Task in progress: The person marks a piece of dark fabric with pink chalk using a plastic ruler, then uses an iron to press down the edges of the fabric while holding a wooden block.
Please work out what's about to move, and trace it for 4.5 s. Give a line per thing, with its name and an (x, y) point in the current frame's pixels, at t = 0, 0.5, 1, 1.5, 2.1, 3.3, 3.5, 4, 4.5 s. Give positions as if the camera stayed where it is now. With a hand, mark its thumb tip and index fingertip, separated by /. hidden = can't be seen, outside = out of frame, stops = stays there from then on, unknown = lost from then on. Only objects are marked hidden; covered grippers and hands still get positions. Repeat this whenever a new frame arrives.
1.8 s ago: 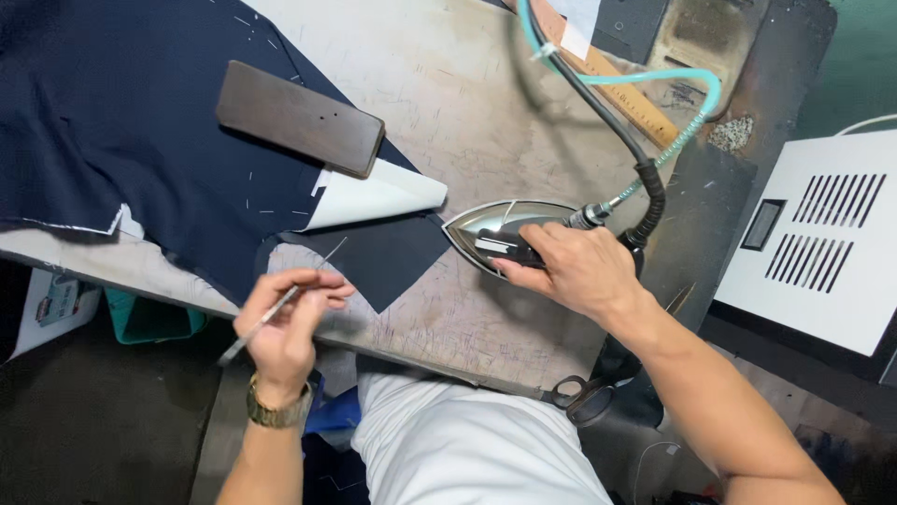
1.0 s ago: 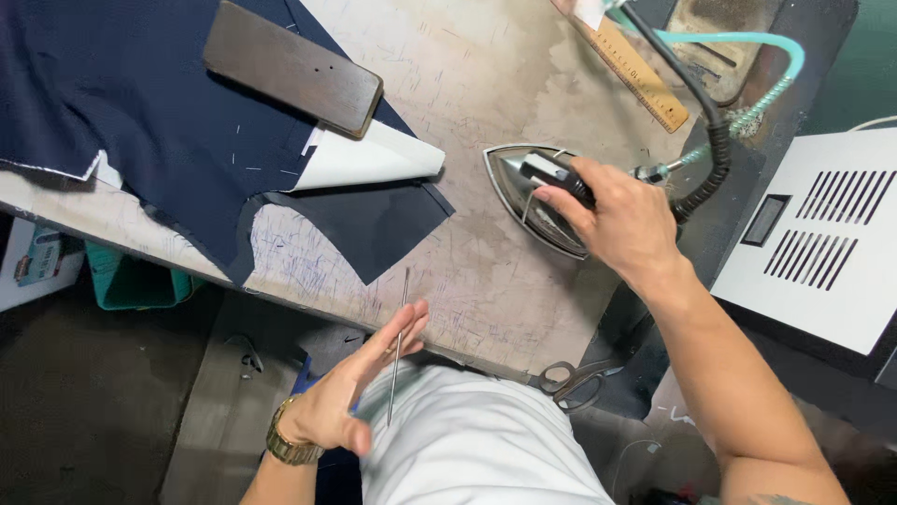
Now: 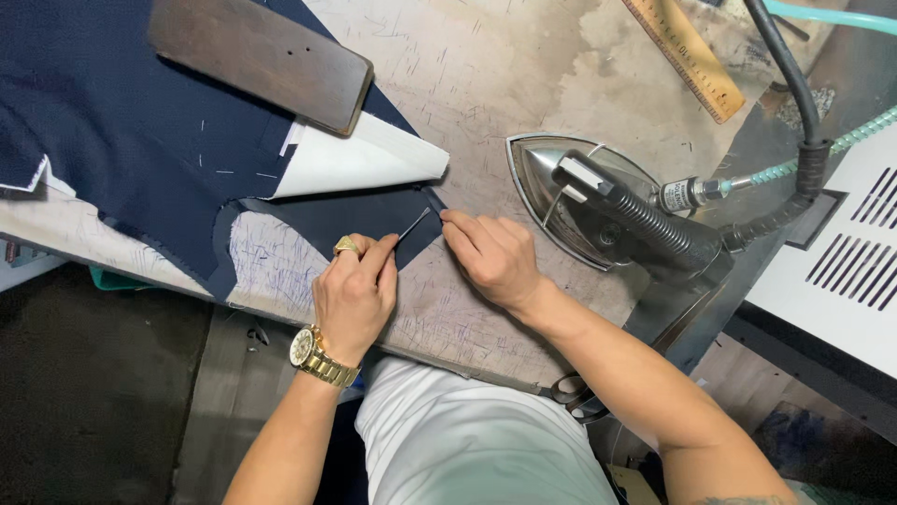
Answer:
steam iron with black handle: (614, 213) (614, 213) (614, 213) (614, 213) (600, 211) (541, 198) (569, 189) (543, 210) (537, 204)
thin metal awl: (390, 248) (392, 238) (405, 242) (411, 249) (403, 256) (420, 253) (406, 256) (400, 266) (422, 263)
right hand: (446, 228)/(445, 229) (447, 243)/(444, 239) (454, 250)/(451, 243) (454, 254)/(453, 246) (567, 222)/(602, 184) (492, 235)/(517, 190) (527, 220)/(550, 176) (492, 250)/(515, 208) (482, 247)/(504, 199)

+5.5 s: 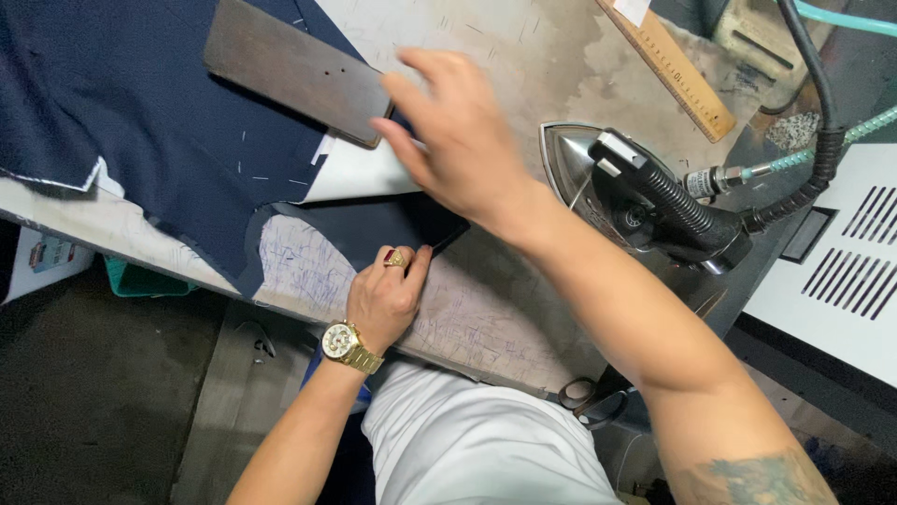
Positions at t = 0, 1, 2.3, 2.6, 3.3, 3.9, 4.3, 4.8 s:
thin metal awl: (418, 264) (439, 312) (472, 2) stops
dark wooden block: (300, 72) (491, 236) (565, 321) stops
navy lined garment piece: (189, 123) (189, 123) outside outside (164, 9) (201, 28) stops
left hand: (413, 263)/(425, 245) (434, 322)/(446, 309) outside outside (270, 233)/(285, 197) (273, 229)/(293, 201) (380, 175)/(403, 179) (418, 166)/(432, 166)
right hand: (383, 131)/(397, 88) (487, 278)/(501, 250) (388, 140)/(385, 112) (349, 208)/(365, 186) (393, 281)/(403, 274) (356, 251)/(378, 236) (466, 286)/(474, 280) (482, 219)/(500, 215)

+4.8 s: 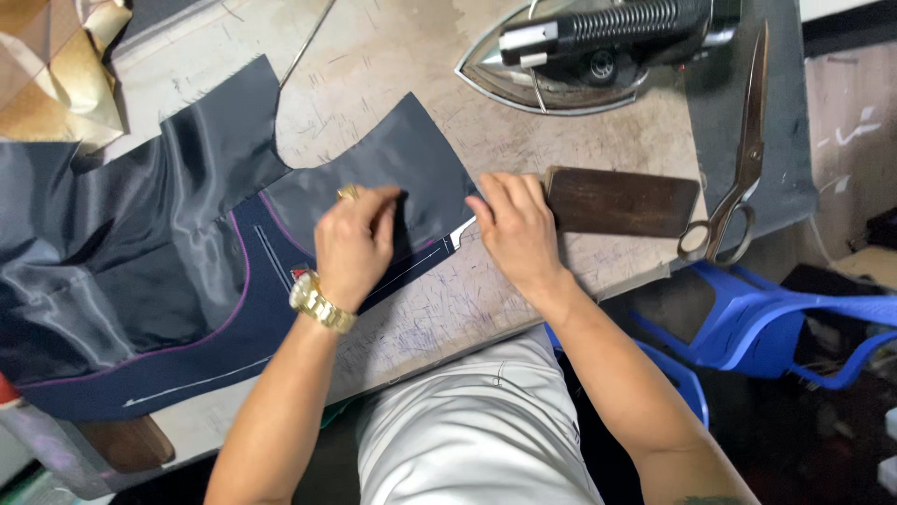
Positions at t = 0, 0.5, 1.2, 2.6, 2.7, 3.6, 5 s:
steam iron with black handle: (582, 56) (582, 56) (582, 56) (582, 56) (582, 56) (544, 304) (551, 282)
thin metal awl: (307, 43) (307, 43) hidden outside (288, 5) (327, 280) (354, 240)
navy lined garment piece: (189, 252) (199, 256) (215, 282) (175, 244) stops
left hand: (389, 205)/(398, 195) (386, 235)/(364, 224) (394, 260)/(390, 256) (318, 36)/(319, 28) (301, 65)/outside (374, 280)/(391, 273) (394, 247)/(399, 243)
right hand: (471, 196)/(482, 179) (437, 207)/(427, 194) (416, 240)/(396, 238) (481, 242)/(477, 223) (528, 168)/(531, 153) (531, 309)/(555, 263) (396, 309)/(397, 296)

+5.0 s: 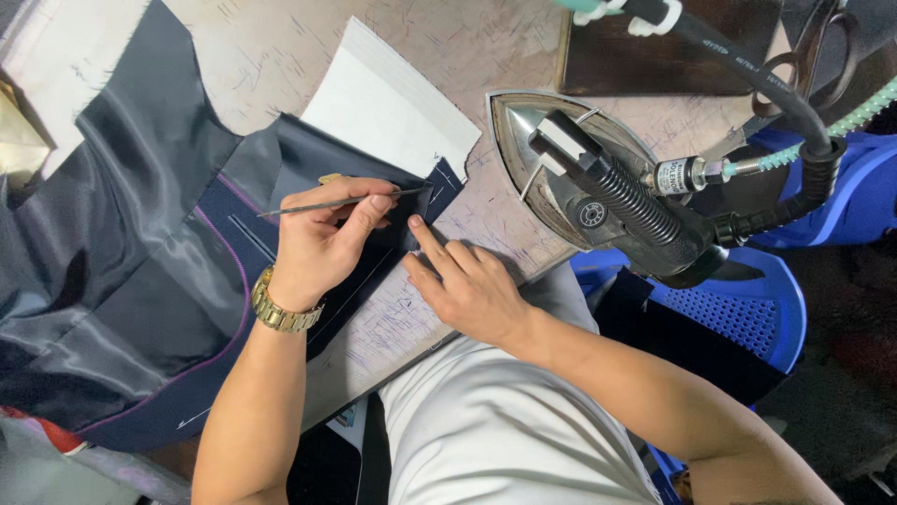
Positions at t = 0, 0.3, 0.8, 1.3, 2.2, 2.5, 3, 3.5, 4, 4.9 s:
steam iron with black handle: (596, 189) (596, 189) (596, 189) (596, 189) (596, 189) (587, 182) (546, 229) (548, 226) (552, 230) (547, 213)
thin metal awl: (343, 202) (341, 201) (271, 151) (256, 163) stops
left hand: (387, 196)/(392, 191) (384, 193)/(389, 191) (331, 179)/(322, 174) (403, 208)/(418, 194) (408, 207)/(413, 189) (413, 217)/(413, 188) (408, 214)/(412, 191) (408, 217)/(410, 191) (410, 220)/(409, 189) (402, 220)/(384, 223)
right hand: (412, 269)/(410, 255) (413, 269)/(412, 256) (406, 274)/(411, 261) (409, 286)/(404, 267) (616, 266)/(606, 238) (572, 199)/(590, 140) (502, 280)/(540, 242) (496, 279)/(536, 239) (499, 278)/(540, 238) (498, 275)/(541, 227)

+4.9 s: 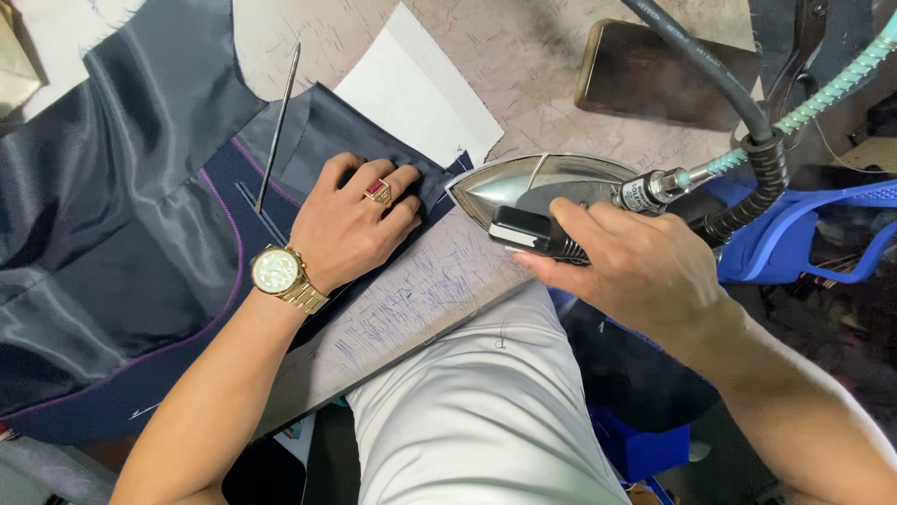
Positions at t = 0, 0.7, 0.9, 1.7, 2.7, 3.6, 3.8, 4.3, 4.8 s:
steam iron with black handle: (563, 210) (586, 202) (567, 207) (580, 198) (691, 165) outside outside outside outside
left hand: (425, 204)/(407, 204) (408, 223)/(429, 212) (407, 224)/(427, 218) (402, 226)/(422, 220) (365, 249)/(382, 237) (575, 160)/(546, 134) (524, 174)/(499, 155) (491, 192)/(489, 172) (423, 84)/(457, 42)
right hand: (517, 263)/(565, 219) (543, 252)/(587, 199) (524, 260)/(569, 207) (537, 253)/(584, 202) (692, 158)/(724, 109) outside outside outside (523, 166)/(512, 158)

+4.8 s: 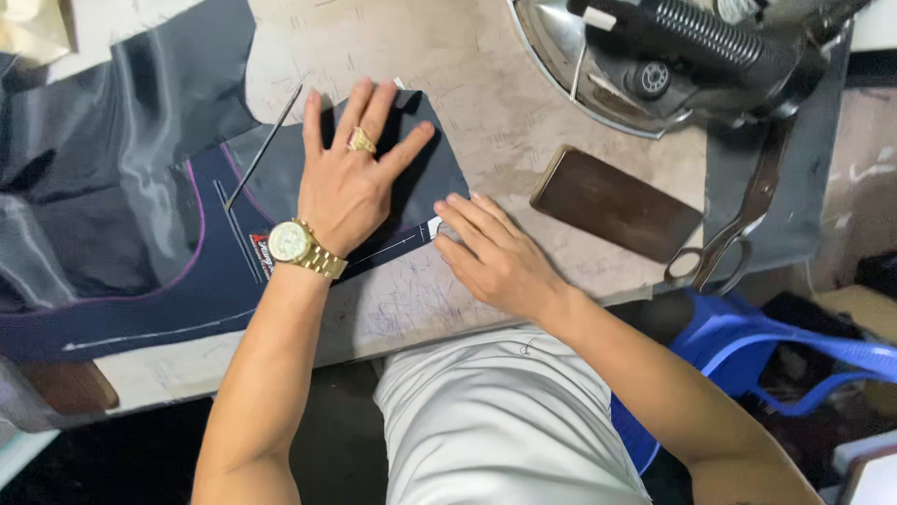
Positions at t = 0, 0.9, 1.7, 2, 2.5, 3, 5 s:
steam iron with black handle: (659, 59) (659, 59) (659, 59) (659, 59) (659, 59) (659, 59) (629, 157)
thin metal awl: (264, 147) (264, 147) (264, 147) (264, 147) (264, 147) (254, 142) (319, 192)
left hand: (389, 154)/(426, 130) (437, 172)/(441, 178) (325, 226)/(338, 222) (365, 229)/(367, 230) (370, 221)/(365, 225) (225, 174)/(231, 178) (345, 208)/(345, 212)
right hand: (452, 251)/(443, 241) (487, 243)/(478, 229) (391, 219)/(373, 205) (386, 221)/(370, 206) (390, 218)/(375, 203) (392, 219)/(383, 210) (659, 120)/(689, 211)

